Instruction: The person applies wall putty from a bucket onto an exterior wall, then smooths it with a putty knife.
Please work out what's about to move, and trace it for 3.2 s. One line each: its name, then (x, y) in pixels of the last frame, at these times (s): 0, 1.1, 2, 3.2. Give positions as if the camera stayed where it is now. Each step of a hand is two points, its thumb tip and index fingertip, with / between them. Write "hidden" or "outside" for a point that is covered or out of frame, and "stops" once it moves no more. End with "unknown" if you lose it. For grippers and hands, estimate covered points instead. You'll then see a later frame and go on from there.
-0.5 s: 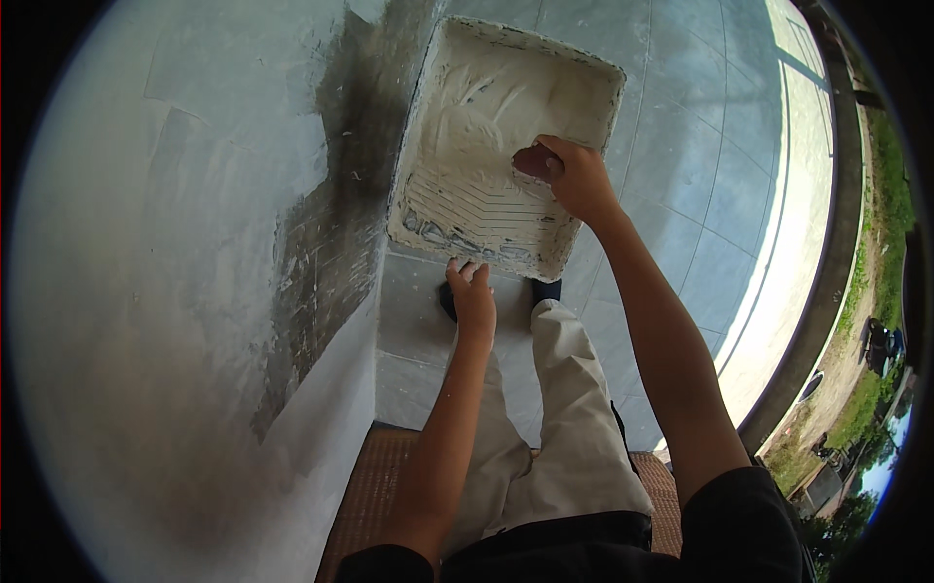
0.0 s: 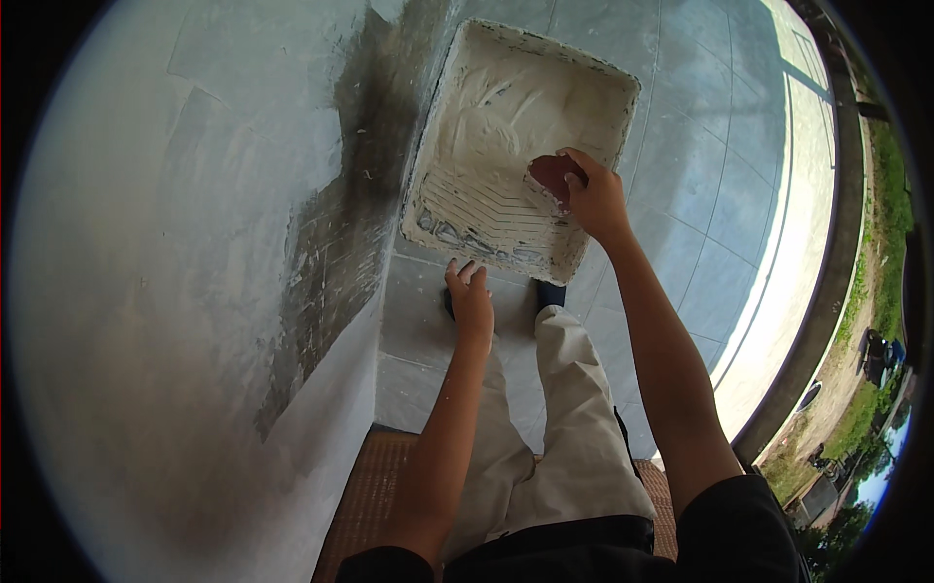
dark red putty scraper: (553, 175) (568, 185) (510, 149) (514, 172)
left hand: (478, 267)/(455, 260) (479, 271)/(470, 262) (477, 266)/(464, 258) (460, 257)/(447, 247)
right hand: (565, 179)/(559, 155) (584, 183)/(586, 157) (527, 146)/(518, 120) (527, 170)/(525, 144)

